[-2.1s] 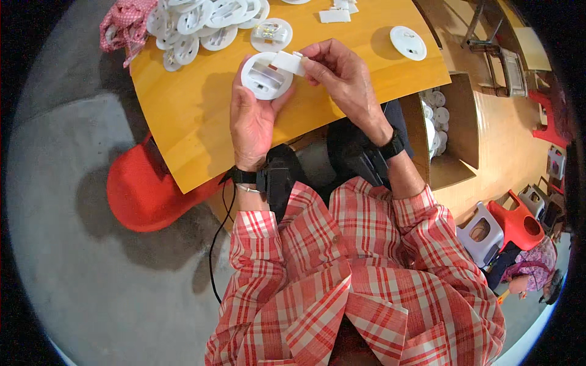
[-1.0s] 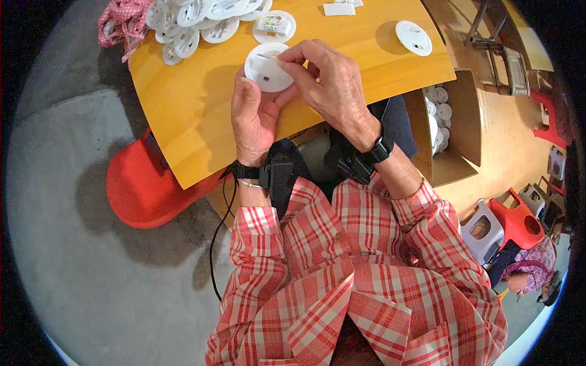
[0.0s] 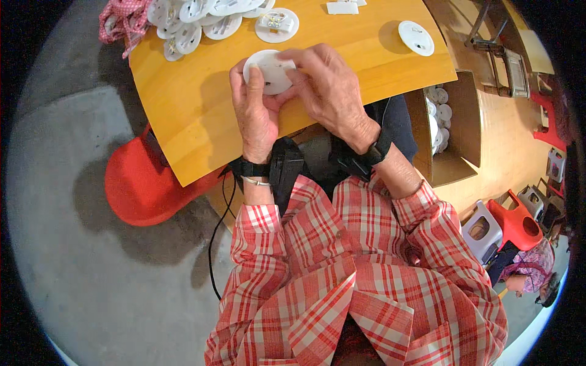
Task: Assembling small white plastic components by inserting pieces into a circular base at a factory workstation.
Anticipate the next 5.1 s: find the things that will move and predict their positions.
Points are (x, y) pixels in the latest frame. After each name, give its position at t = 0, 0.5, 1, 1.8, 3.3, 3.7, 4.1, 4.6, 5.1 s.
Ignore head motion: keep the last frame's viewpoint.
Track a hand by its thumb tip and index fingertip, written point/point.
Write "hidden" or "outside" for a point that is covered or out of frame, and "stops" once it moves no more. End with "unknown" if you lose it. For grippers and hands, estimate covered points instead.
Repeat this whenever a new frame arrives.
round white plastic base: (269, 71) (274, 72) (278, 69) (278, 68) (446, 113) hidden hidden hidden hidden
round white plastic base: (277, 25) (277, 25) (277, 25) (277, 25) (269, 33) (271, 64) (273, 68) (274, 73) (276, 67)
small white rectangular cover: (342, 8) (342, 8) (342, 8) (342, 8) (342, 8) (342, 8) (338, 10) (342, 14) (343, 27)
left hand: (251, 69)/(257, 59) (264, 70)/(259, 60) (269, 67)/(261, 58) (264, 65)/(268, 56) (274, 40)/(264, 30) (249, 69)/(270, 49) (232, 68)/(265, 56) (233, 68)/(268, 60) (236, 70)/(272, 53)
right hand: (294, 81)/(286, 62) (280, 68)/(290, 63) (293, 72)/(294, 54) (301, 68)/(296, 54) (449, 119)/(453, 119) (365, 20)/(362, 13) (340, 5)/outside (344, 8)/(349, 3) (347, 13)/(349, 12)

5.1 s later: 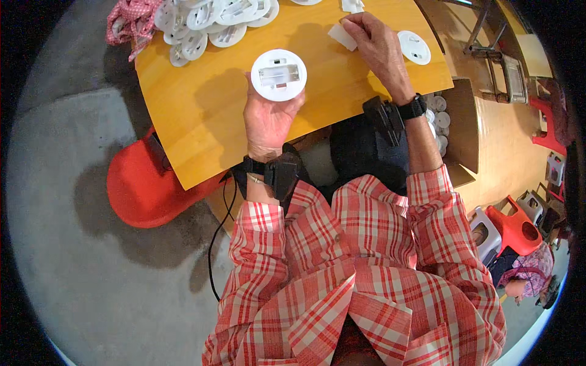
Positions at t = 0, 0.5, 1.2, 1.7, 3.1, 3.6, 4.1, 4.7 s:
round white plastic base: (278, 75) (288, 72) (295, 67) (296, 67) hidden (299, 68) (298, 68) (297, 74)
small white rectangular cover: (342, 37) (336, 50) (299, 64) (296, 65) (301, 67) (303, 65) (302, 69) (297, 73)
left hand: (240, 77)/(275, 62) (254, 81)/(273, 51) (287, 85)/(278, 55) (286, 85)/(275, 56) unknown
right hand: (347, 23)/(349, 22) (337, 37)/(337, 37) (305, 55)/(316, 51) (300, 57)/(309, 52) (309, 72)/(305, 57) (309, 73)/(309, 57) (314, 66)/(326, 60) (312, 72)/(319, 64)

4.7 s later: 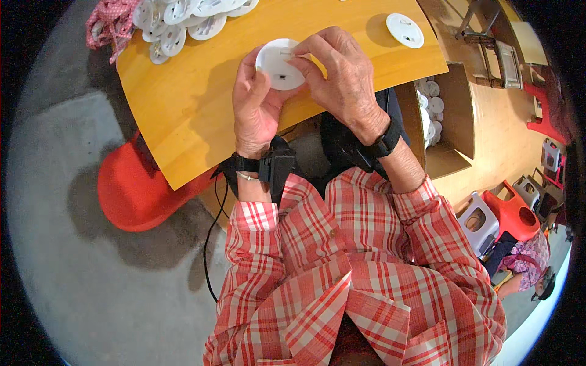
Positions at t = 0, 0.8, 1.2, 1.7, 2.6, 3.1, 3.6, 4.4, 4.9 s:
round white plastic base: (281, 64) (290, 60) (287, 61) (287, 61) (285, 61) (285, 62) (283, 63) (437, 116) (443, 109)
left hand: (265, 71)/(264, 47) (286, 60)/(282, 48) (278, 62)/(279, 49) (272, 58)/(273, 50) (280, 58)/(278, 49) (265, 58)/(278, 52) (275, 60)/(280, 54) (289, 68)/(291, 62) (292, 67)/(296, 64)
right hand: (297, 61)/(305, 51) (303, 54)/(309, 44) (300, 54)/(305, 45) (288, 52)/(302, 45) (293, 61)/(302, 49) (304, 58)/(306, 48) (302, 58)/(303, 48) (442, 121)/(437, 124) (451, 84)/(459, 80)

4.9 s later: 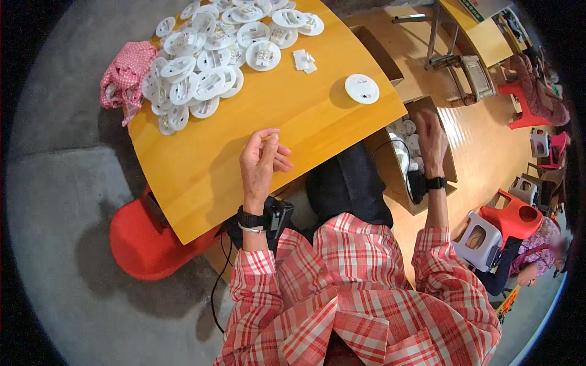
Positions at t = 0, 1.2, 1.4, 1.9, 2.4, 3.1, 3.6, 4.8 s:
round white plastic base: (263, 56) (259, 123) (258, 127) (249, 135) (246, 142) (253, 140) stops
small white rectangular cover: (300, 59) (300, 59) (300, 59) (300, 59) (300, 59) (300, 59) (300, 59) (276, 104)
left hand: (273, 138)/(277, 134) (244, 135)/(252, 117) (245, 137)/(252, 120) (249, 141)/(250, 121) (209, 150)/(247, 123) (215, 144)/(247, 118) (218, 145)/(250, 125) (217, 144)/(247, 124)
right hand: (417, 119)/(424, 113) (276, 126)/(269, 128) (276, 128)/(270, 130) (259, 139)/(262, 135) (277, 124)/(276, 126) (277, 110)/(281, 108) (319, 49)/(324, 41) (280, 100)/(282, 91)

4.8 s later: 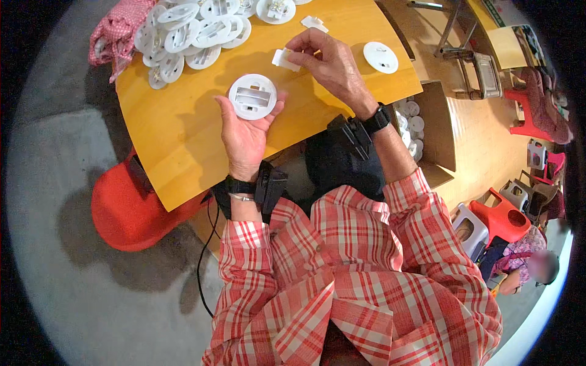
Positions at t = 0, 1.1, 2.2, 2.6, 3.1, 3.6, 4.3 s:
small white rectangular cover: (287, 59) (284, 67) (248, 95) (249, 99) (248, 96) (248, 91) hidden
left hand: (213, 99)/(249, 80) (210, 100)/(249, 79) (213, 99)/(244, 71) (217, 99)/(243, 73) (232, 92)/(239, 73) (240, 86)/(251, 74) (253, 83)/(256, 77)
right hand: (291, 56)/(293, 48) (292, 79)/(290, 65) (273, 98)/(260, 82) (275, 102)/(256, 85) (269, 99)/(266, 76) (259, 87)/(269, 74) (264, 80)/(275, 79)

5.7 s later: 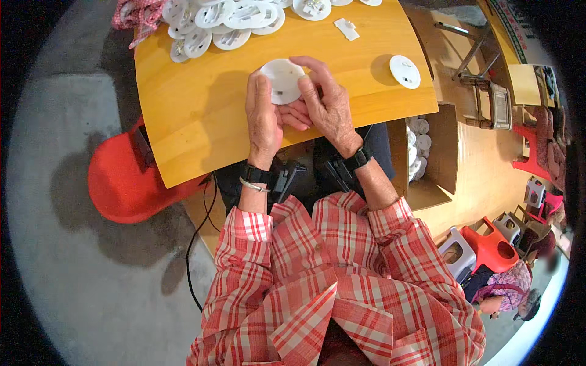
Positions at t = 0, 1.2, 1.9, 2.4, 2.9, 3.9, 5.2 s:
round white plastic base: (281, 81) (285, 82) (421, 157) hidden hidden hidden hidden
round white plastic base: (247, 16) (247, 16) (247, 16) (247, 16) (252, 21) (277, 75) (293, 81)
left hand: (259, 75)/(283, 75) (275, 76)/(280, 69) (291, 83)/(295, 77) (289, 82)/(295, 77) (261, 79)/(274, 69) (252, 83)/(273, 64) (256, 82)/(276, 56)
right hand: (303, 76)/(296, 70) (301, 84)/(305, 69) (423, 160)/(420, 166) (377, 73)/(383, 57) (273, 36)/(269, 25) (300, 103)/(288, 84) (344, 29)/(349, 27)

